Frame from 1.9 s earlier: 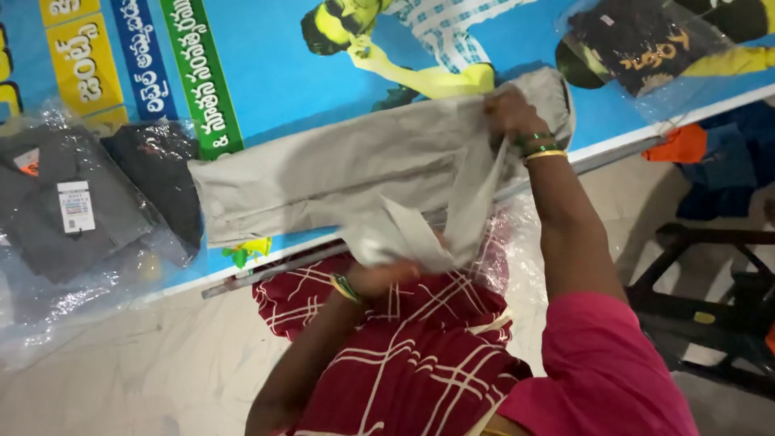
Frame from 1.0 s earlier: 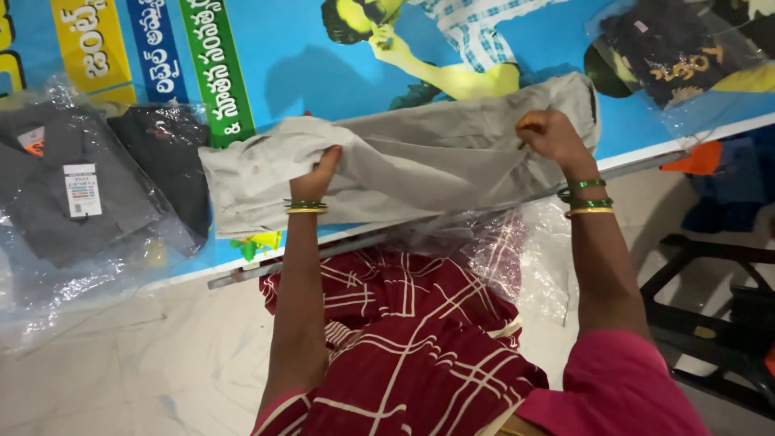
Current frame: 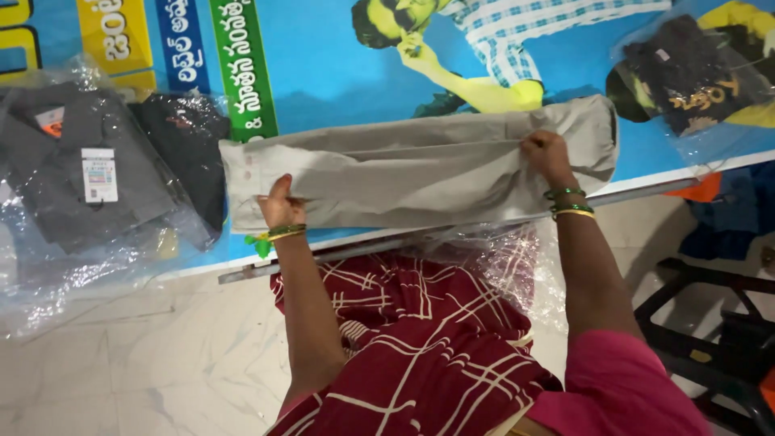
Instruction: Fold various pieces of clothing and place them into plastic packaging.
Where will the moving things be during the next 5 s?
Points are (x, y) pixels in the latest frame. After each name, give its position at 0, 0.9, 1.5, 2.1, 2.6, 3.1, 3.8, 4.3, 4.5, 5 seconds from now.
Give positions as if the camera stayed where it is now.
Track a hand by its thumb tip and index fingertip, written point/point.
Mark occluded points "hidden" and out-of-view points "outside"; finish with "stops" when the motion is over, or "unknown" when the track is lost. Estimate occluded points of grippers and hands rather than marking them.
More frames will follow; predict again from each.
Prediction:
light grey collared shirt: (418, 170) (431, 175) (433, 176) (437, 174) (439, 176) (437, 176) (447, 167) (460, 154) (460, 158) (468, 158)
left hand: (286, 178)/(277, 174) (257, 166)/(250, 155) (271, 174)/(258, 169) (265, 167)/(253, 165) (263, 171)/(238, 176) (326, 171)/(300, 150) (312, 180)/(266, 175) (299, 183)/(258, 182) (295, 180)/(273, 178) (284, 176)/(261, 179)
right hand: (520, 145)/(522, 142) (501, 155)/(501, 137) (507, 126)/(506, 115) (488, 146)/(488, 144) (476, 171)/(482, 132) (476, 167)/(479, 130) (481, 153)/(488, 134) (457, 159)/(462, 131) (455, 161)/(457, 132) (382, 188)/(377, 168)

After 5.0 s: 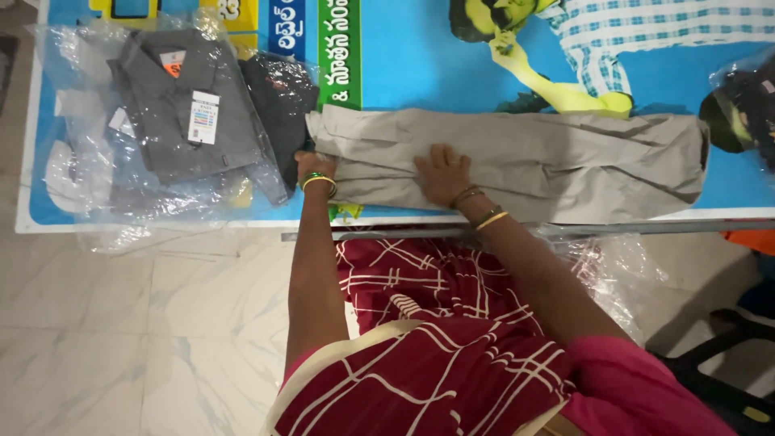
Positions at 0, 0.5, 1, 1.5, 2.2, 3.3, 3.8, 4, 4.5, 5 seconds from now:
light grey collared shirt: (509, 165) (505, 166) (555, 160) (548, 153) (544, 150) (538, 151) (532, 152) (534, 151) (533, 171) (541, 154)
left hand: (326, 157)/(304, 157) (331, 140)/(315, 147) (468, 130)/(458, 102) (418, 174)/(405, 152) (473, 163)/(473, 161) (484, 184)/(483, 159) (460, 137)/(460, 135) (458, 130)/(456, 130) (465, 182)/(465, 174) (421, 151)/(391, 136)
right hand: (419, 181)/(417, 161) (428, 189)/(414, 164) (506, 114)/(474, 115) (482, 139)/(484, 139) (508, 127)/(508, 120) (490, 149)/(498, 143) (492, 156)/(498, 146) (498, 150)/(505, 141) (521, 134)/(527, 127) (477, 149)/(488, 122)

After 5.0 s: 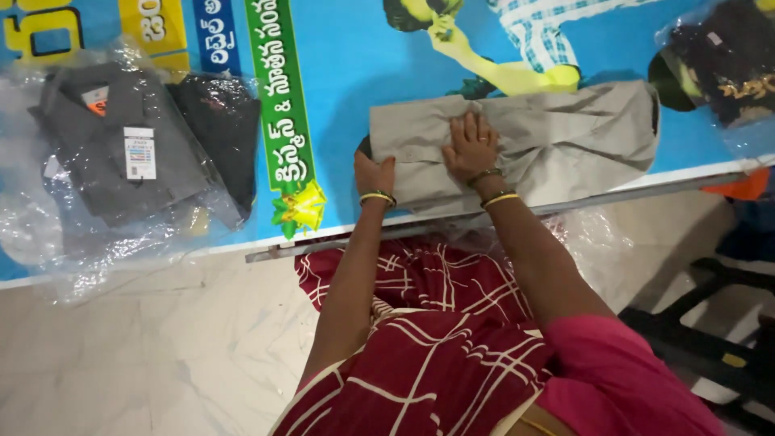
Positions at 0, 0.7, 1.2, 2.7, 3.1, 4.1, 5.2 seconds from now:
light grey collared shirt: (511, 148) (498, 151) (487, 155) (465, 169) (462, 152) (475, 149) (475, 162)
left hand: (391, 160)/(359, 149) (367, 165)/(352, 154) (357, 170)/(345, 161) (394, 123)/(379, 102) (426, 141)/(425, 136) (434, 185)/(424, 163) (430, 164)/(406, 153)
right hand: (447, 151)/(455, 121) (563, 148)/(560, 145) (508, 164)/(516, 123) (436, 112)/(412, 116) (499, 132)/(495, 114) (532, 123)/(533, 122) (501, 143)/(510, 117)

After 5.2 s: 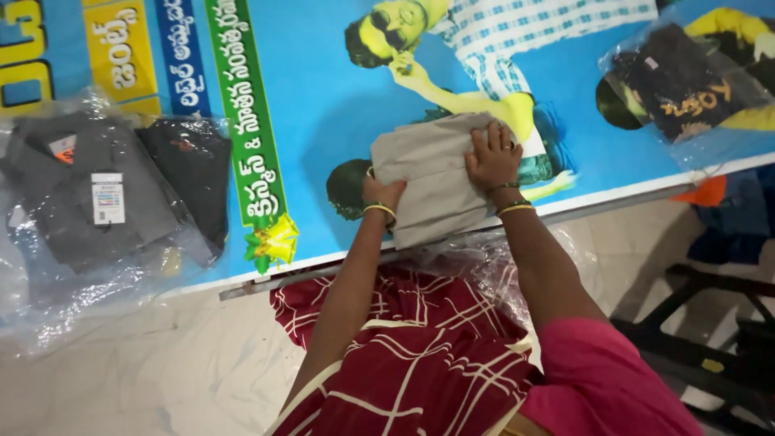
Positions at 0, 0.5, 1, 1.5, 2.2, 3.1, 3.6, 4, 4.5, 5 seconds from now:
light grey collared shirt: (438, 177) (371, 124) (372, 177) (376, 175) (380, 187) (380, 187) (380, 187) (380, 187) (391, 146) (413, 141)
clear plastic bag: (496, 266) (496, 266) (496, 266) (496, 266) (496, 266) (495, 251) (296, 227) (265, 242) (280, 245) (340, 249)
left hand: (400, 177)/(377, 167) (346, 91)/(341, 84) (399, 210)/(399, 202) (383, 216)/(381, 204) (383, 213)/(368, 191) (309, 186)/(316, 197) (183, 207)/(139, 210) (340, 221)/(304, 197) (360, 220)/(372, 177) (414, 230)/(432, 199)
right hand: (469, 155)/(476, 130) (540, 143)/(547, 132) (549, 188)/(555, 177) (436, 183)/(436, 168) (526, 210)/(535, 194) (664, 220)/(664, 201) (408, 196)/(407, 181) (370, 205)/(368, 199) (423, 155)/(452, 123) (453, 146)/(462, 133)

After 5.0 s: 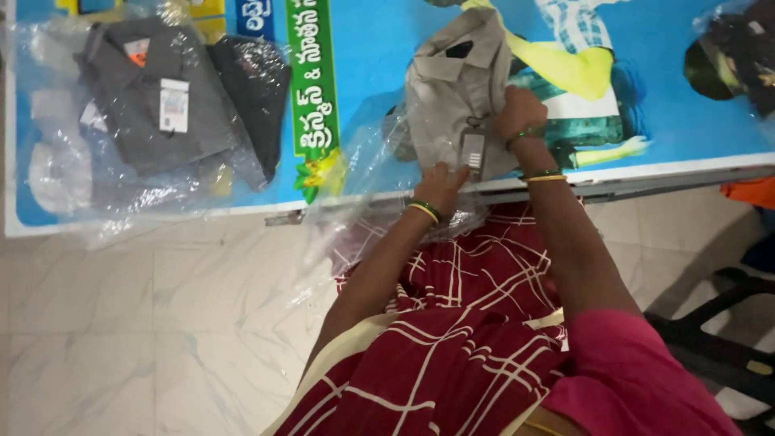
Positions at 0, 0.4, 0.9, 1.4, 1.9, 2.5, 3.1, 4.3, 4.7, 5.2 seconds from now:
light grey collared shirt: (458, 97) (454, 88) (458, 104) (465, 93) (471, 101) (490, 147) (467, 209) (453, 181) (428, 171) (430, 166)
clear plastic bag: (369, 200) (379, 193) (314, 221) (316, 200) (308, 190) (307, 198) (309, 201) (403, 181) (379, 195) (400, 183)
left hand: (443, 197)/(466, 168) (451, 203)/(450, 162) (378, 174)/(376, 169) (379, 169)/(388, 160) (375, 164)/(379, 153) (389, 168)/(396, 159) (368, 162)/(379, 147) (505, 181)/(533, 186) (509, 186)/(532, 185) (463, 205)/(472, 193)
right hand: (496, 113)/(507, 101) (447, 124)/(466, 102) (426, 145)/(472, 99) (470, 112)/(478, 96) (467, 130)/(479, 92) (526, 175)/(531, 153) (502, 216)/(498, 199) (493, 177)/(501, 145) (498, 175)/(505, 152) (495, 172)/(490, 168)

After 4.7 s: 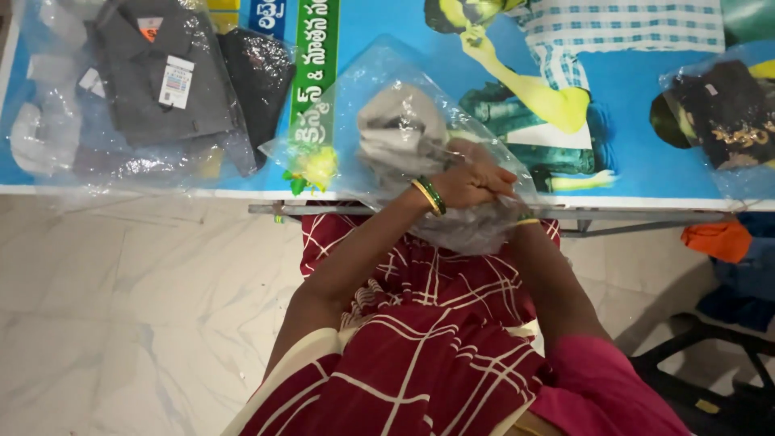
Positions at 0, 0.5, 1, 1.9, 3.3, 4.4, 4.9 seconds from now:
light grey collared shirt: (430, 160) (429, 167) (423, 174) (362, 119) (355, 120) stops
clear plastic bag: (400, 143) (411, 162) (407, 168) (393, 133) (381, 136) stops
left hand: (496, 196)/(516, 196) (453, 210)/(462, 200) (339, 179)/(314, 171) (329, 171)/(310, 170) (319, 170)/(321, 170) stops
right hand: (486, 188)/(493, 169) (482, 189)/(478, 187) (462, 201)/(475, 198) (421, 156)/(421, 135) (351, 177)/(326, 165) (342, 172)/(327, 165) (337, 187)/(337, 183)

